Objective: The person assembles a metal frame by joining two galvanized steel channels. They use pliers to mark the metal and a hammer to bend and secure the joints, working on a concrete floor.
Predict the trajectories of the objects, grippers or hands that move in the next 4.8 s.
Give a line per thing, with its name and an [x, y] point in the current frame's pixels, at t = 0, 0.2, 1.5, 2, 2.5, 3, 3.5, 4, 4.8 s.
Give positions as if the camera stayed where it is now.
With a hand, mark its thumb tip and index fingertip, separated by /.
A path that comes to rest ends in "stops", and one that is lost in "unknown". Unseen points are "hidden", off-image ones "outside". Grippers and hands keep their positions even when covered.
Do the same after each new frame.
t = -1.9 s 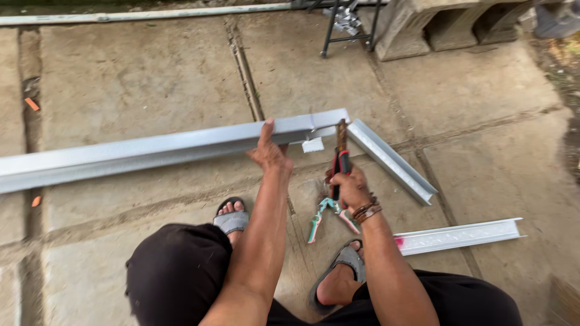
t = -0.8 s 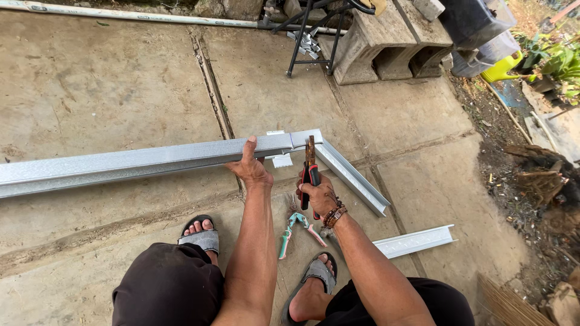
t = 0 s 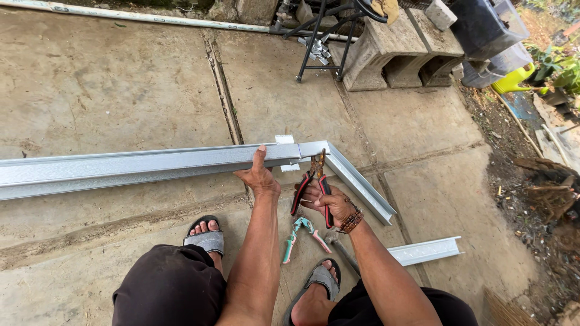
long galvanized steel channel with slit end: [163, 163] [160, 163] [171, 179] [171, 170] [176, 168] [167, 177] [147, 174] [158, 160] [178, 132]
pliers with red and black handles: [314, 180] [316, 179] [308, 190] [306, 185] [306, 182] [297, 191] [291, 182] [313, 180] [321, 156]
left hand: [262, 141]/[230, 146] [261, 142]/[229, 149] [261, 151]/[238, 161] [262, 143]/[238, 154] [264, 144]/[237, 153] [256, 153]/[237, 152] [257, 145]/[250, 147] [268, 136]/[257, 142] [277, 116]/[252, 116]
right hand: [318, 204]/[305, 180] [316, 201]/[306, 186] [299, 206]/[303, 205] [303, 204]/[296, 193] [299, 199]/[297, 190] [290, 205]/[291, 200] [285, 201]/[285, 188] [309, 203]/[303, 187] [315, 177]/[310, 165]

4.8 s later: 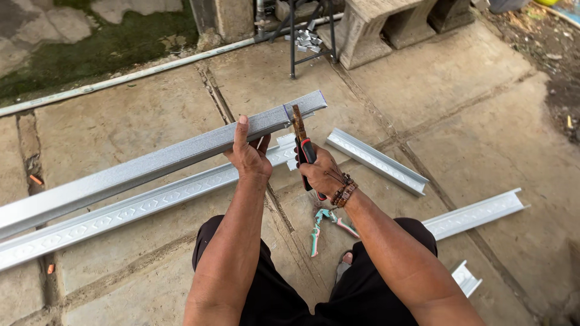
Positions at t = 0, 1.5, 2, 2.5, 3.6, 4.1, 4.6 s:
long galvanized steel channel with slit end: [163, 160] [194, 167] [196, 167] stops
pliers with red and black handles: [304, 145] [324, 151] [325, 152] stops
left hand: [244, 120]/[230, 126] [263, 133]/[248, 136] stops
right hand: [301, 166]/[296, 156] [322, 175]/[321, 166] [321, 174]/[322, 167] [320, 173]/[323, 167] [325, 173]/[323, 163] [331, 173]/[333, 167] [324, 174]/[323, 161]

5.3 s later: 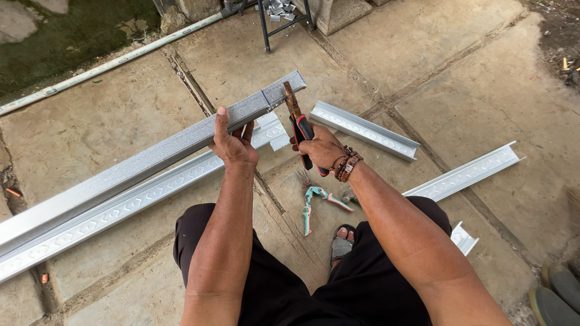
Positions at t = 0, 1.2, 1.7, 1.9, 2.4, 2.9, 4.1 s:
long galvanized steel channel with slit end: [154, 158] [146, 165] [142, 167] [145, 167] [146, 170] [149, 171] [147, 179]
pliers with red and black handles: [299, 123] [319, 126] [314, 131] [301, 142] [296, 135] [298, 133] [314, 140]
left hand: [223, 112]/[217, 117] [226, 108]/[221, 128] [225, 106]/[223, 129] [227, 106]/[224, 133] [227, 108]/[225, 137] [226, 110]/[225, 134] [230, 115]/[227, 143]
right hand: [300, 147]/[293, 136] [321, 149]/[326, 142] [317, 154]/[320, 146] [304, 162]/[307, 156] [298, 153]/[297, 134] [307, 147]/[307, 132] [316, 158]/[317, 154]

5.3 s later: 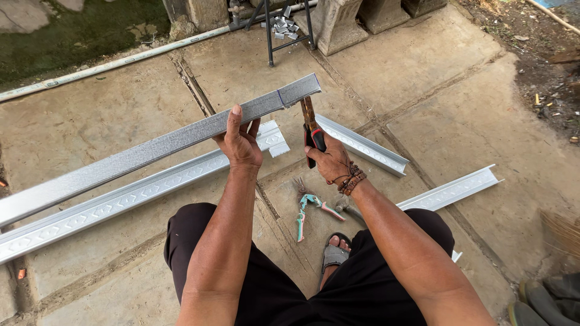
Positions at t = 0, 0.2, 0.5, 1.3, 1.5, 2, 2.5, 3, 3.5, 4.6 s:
long galvanized steel channel with slit end: [161, 148] [158, 154] [155, 175] [147, 253] [145, 257] [168, 208] [165, 198] [166, 225] [174, 232] [170, 229]
pliers with red and black handles: [312, 130] [307, 135] [307, 160] [333, 184] [337, 188] [327, 182] [315, 173] [306, 193] [300, 203] [293, 201]
left hand: [238, 111]/[217, 114] [237, 112]/[219, 119] [239, 122]/[236, 144] [256, 182]/[260, 201] [257, 182]/[261, 198] [252, 159]/[246, 159] [255, 157]/[240, 149] [258, 174]/[256, 173] [256, 183]/[259, 185] [242, 201]/[240, 190]
right hand: [306, 150]/[309, 135] [302, 151]/[304, 141] [309, 177]/[306, 161] [338, 199]/[334, 185] [341, 203]/[339, 191] [328, 198]/[326, 187] [311, 189]/[313, 177] [301, 205]/[303, 202] [298, 212]/[300, 209] [292, 214]/[295, 210]

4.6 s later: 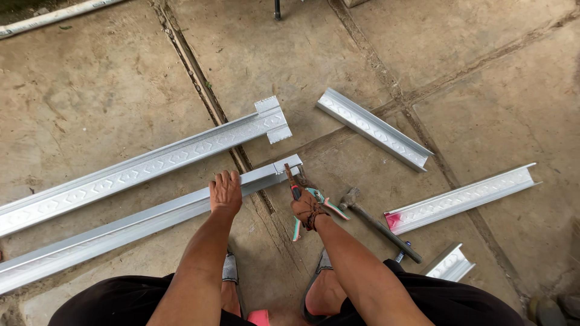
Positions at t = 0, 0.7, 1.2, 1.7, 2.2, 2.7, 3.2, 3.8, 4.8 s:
long galvanized steel channel with slit end: [152, 220] [122, 232] [116, 232] [143, 222] [159, 216] [152, 219] [153, 214] [151, 219] [149, 220]
pliers with red and black handles: [295, 187] [288, 185] [289, 187] [293, 190] [294, 188] [289, 189] [312, 190] [320, 204] [296, 189]
left hand: [235, 188]/[234, 175] [232, 204]/[227, 176] [248, 200]/[239, 171] [255, 189]/[247, 168] [250, 183]/[248, 164] [243, 191]/[245, 163] [247, 189]/[245, 162] [253, 192]/[244, 164] [245, 182]/[245, 170]
right hand: [292, 202]/[297, 197] [288, 195]/[288, 191] [290, 195]/[290, 186] [289, 203]/[294, 202] [292, 206]/[299, 204] [288, 204]/[295, 207] [315, 205]/[316, 200] [320, 217]/[319, 214] [292, 208]/[296, 203]

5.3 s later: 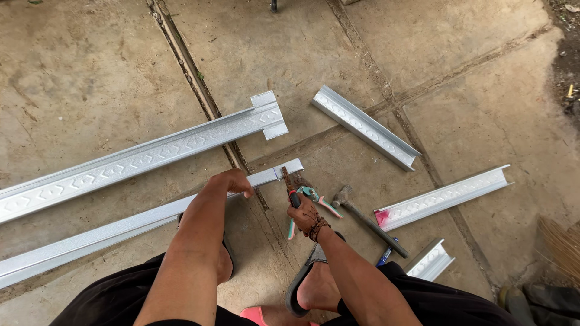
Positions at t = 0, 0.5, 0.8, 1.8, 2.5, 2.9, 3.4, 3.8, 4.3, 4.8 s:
long galvanized steel channel with slit end: [152, 218] [148, 228] [154, 229] [144, 228] [143, 228] [152, 227] [157, 227] [147, 228] [146, 225] [146, 216]
pliers with red and black handles: [292, 193] [296, 201] [300, 201] [309, 195] [309, 192] [312, 198] [316, 199] [308, 198] [308, 216] [303, 205]
left hand: [252, 200]/[246, 187] [245, 198]/[238, 172] [246, 197]/[239, 172] [244, 201]/[237, 171] [245, 198]/[238, 172] [245, 198]/[239, 173] [248, 198]/[239, 173] [245, 198]/[238, 171] [242, 197]/[243, 179] [245, 191]/[232, 170]
right hand: [290, 211]/[290, 204] [296, 213]/[295, 209] [304, 218]/[305, 219] [305, 209]/[305, 202] [302, 206]/[303, 203] [309, 219]/[311, 216] [313, 227]/[318, 220] [301, 213]/[304, 214] [305, 227]/[310, 225] [300, 222]/[307, 224]

